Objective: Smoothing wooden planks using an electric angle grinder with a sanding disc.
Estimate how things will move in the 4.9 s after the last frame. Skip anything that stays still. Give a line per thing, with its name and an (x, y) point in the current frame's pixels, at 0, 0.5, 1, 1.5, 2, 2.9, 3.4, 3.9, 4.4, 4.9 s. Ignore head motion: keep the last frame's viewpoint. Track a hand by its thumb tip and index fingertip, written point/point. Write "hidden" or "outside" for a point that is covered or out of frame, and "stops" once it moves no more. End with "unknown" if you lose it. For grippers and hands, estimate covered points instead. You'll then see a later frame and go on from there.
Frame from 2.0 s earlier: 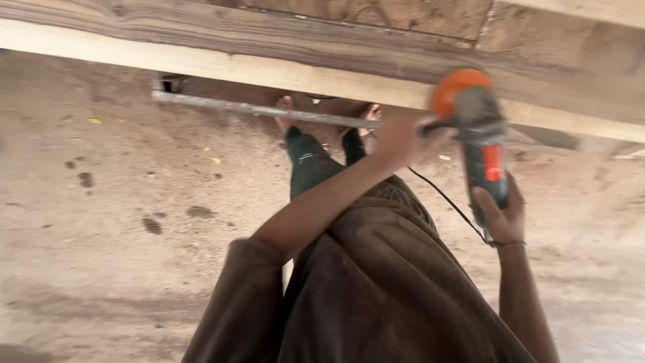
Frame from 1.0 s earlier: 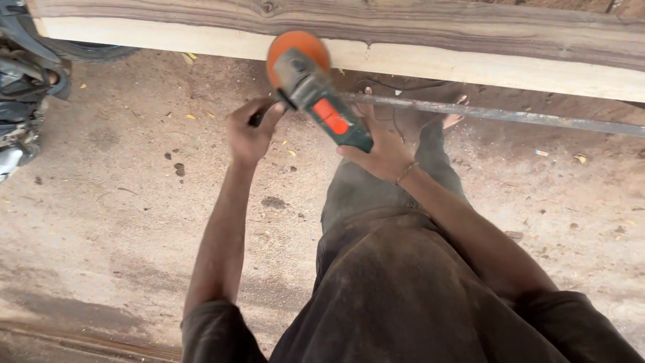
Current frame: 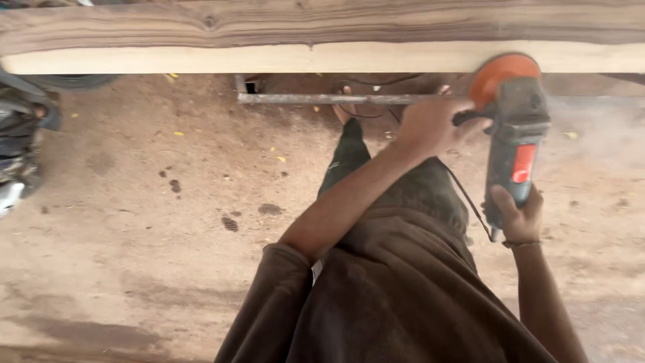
angle grinder with orange sanding disc: (516, 136) (231, 96) (390, 96) (549, 110) (636, 136) (573, 112) (353, 101) (517, 105) (374, 106) (373, 67)
left hand: (482, 125)/(469, 105) (193, 107)/(196, 106) (349, 107)/(345, 104) (515, 107)/(502, 100) (618, 121)/(596, 102) (548, 93)/(527, 77) (318, 116)/(317, 115) (477, 92)/(462, 90) (343, 123)/(339, 120) (342, 89)/(337, 91)
right hand: (498, 185)/(502, 176) (267, 147)/(286, 103) (409, 154)/(433, 121) (545, 172)/(565, 147) (597, 184)/(598, 178) (541, 160)/(542, 156) (385, 153)/(394, 122) (513, 157)/(519, 140) (408, 151)/(418, 120) (409, 111)/(417, 79)

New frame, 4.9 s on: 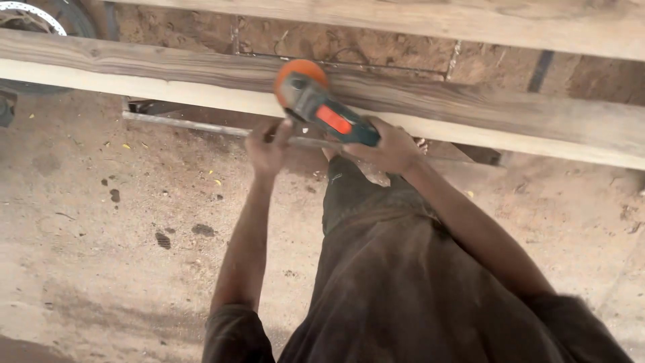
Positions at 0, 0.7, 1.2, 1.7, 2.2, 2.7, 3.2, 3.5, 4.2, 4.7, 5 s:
angle grinder with orange sanding disc: (321, 106) (487, 134) (464, 125) (416, 106) (538, 124) (617, 141) (603, 143) (578, 155) (457, 99) (597, 165) (582, 178)
left hand: (292, 123)/(288, 125) (454, 132)/(441, 128) (436, 116)/(429, 110) (381, 111)/(374, 105) (507, 119)/(491, 117) (600, 128)/(573, 125) (594, 121)/(570, 116) (571, 136)/(550, 121) (431, 95)/(423, 88) (586, 144)/(561, 133) (576, 159)/(553, 148)
right hand: (350, 150)/(361, 120) (495, 185)/(504, 171) (462, 169)/(473, 152) (430, 156)/(446, 133) (539, 171)/(542, 164) (603, 187)/(599, 183) (585, 186)/(574, 183) (557, 194)/(549, 191) (460, 157)/(475, 140) (576, 206)/(567, 200) (561, 217)/(553, 212)

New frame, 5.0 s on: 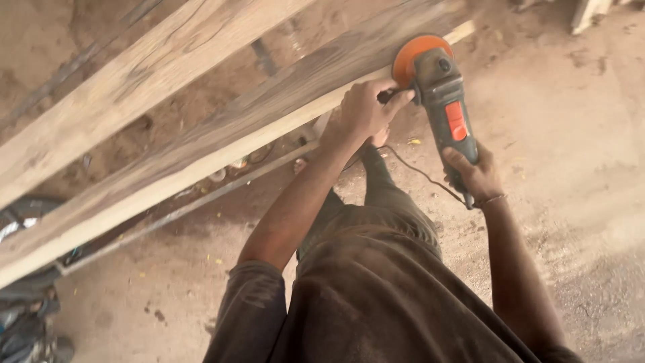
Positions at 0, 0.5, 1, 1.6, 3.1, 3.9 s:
angle grinder with orange sanding disc: (443, 104) (322, 142) (212, 167) (258, 125) (252, 135) (389, 112)
left hand: (411, 96)/(396, 94) (287, 146)/(282, 143) (187, 183)/(190, 182) (228, 142)/(232, 141) (228, 157)/(228, 154) (341, 126)/(343, 124)
right hand: (449, 151)/(457, 144) (341, 181)/(352, 172) (235, 203)/(251, 176) (289, 163)/(303, 146) (282, 174)/(304, 140) (420, 162)/(437, 143)

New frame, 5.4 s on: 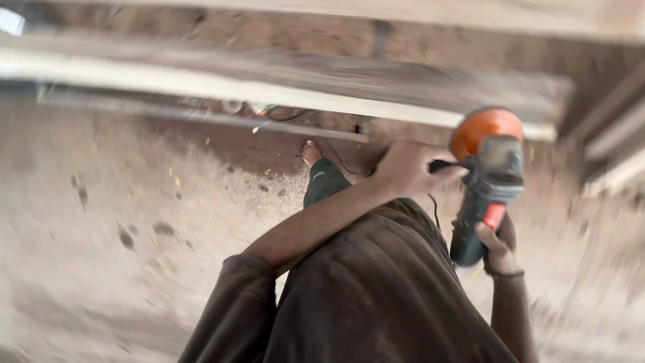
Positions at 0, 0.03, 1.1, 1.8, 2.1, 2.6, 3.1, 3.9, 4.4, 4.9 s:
angle grinder with orange sanding disc: (489, 187) (487, 182) (389, 164) (344, 107) (204, 107) (153, 118) (275, 123) (452, 128) (634, 139) (560, 129)
dark-grained plank with pale edge: (217, 73) (217, 73) (191, 68) (232, 65) stops
left hand: (465, 174)/(460, 164) (463, 172)/(457, 162) (209, 59)/(206, 77) (210, 70)/(227, 92) (153, 131)/(166, 131) (117, 139)/(130, 140) (228, 136)/(228, 133) (406, 124)/(394, 121) (601, 118)/(589, 99) (529, 115)/(509, 110)
right hand: (479, 227)/(477, 200) (478, 222)/(477, 197) (408, 216)/(400, 210) (344, 131)/(353, 129) (227, 124)/(247, 116) (166, 134)/(192, 124) (293, 147)/(319, 139) (459, 161)/(463, 156) (629, 172)/(607, 170) (577, 157)/(549, 158)

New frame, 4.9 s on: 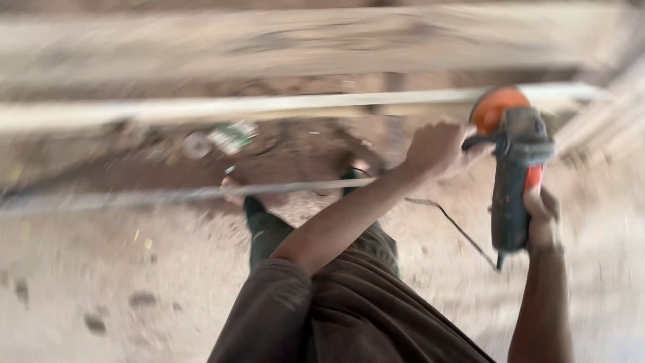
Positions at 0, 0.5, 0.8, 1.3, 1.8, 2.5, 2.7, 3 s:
angle grinder with orange sanding disc: (517, 161) (190, 126) (58, 136) outside outside (229, 183) (261, 184) (339, 158)
left hand: (491, 152)/(472, 145) (136, 143)/(136, 130) outside/(12, 161) outside outside (182, 191)/(177, 186) (216, 187)/(212, 178) (303, 151)/(294, 146)
right hand: (534, 186)/(510, 184) (220, 132)/(231, 129) (83, 138)/(117, 136) outside outside (251, 204)/(258, 200) (280, 203)/(283, 201) (349, 179)/(349, 177)

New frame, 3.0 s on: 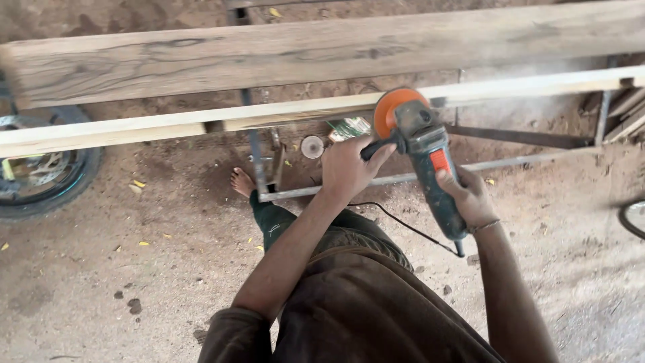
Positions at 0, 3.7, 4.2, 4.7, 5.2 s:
angle grinder with orange sanding disc: (427, 153) outside outside outside outside
dark-grained plank with pale edge: (328, 109) (435, 125) (531, 53) (619, 27) outside
left hand: (394, 150)/(380, 148) (421, 63)/(433, 56) (579, 27)/(593, 22) outside outside
right hand: (440, 174)/(435, 174) outside outside outside outside

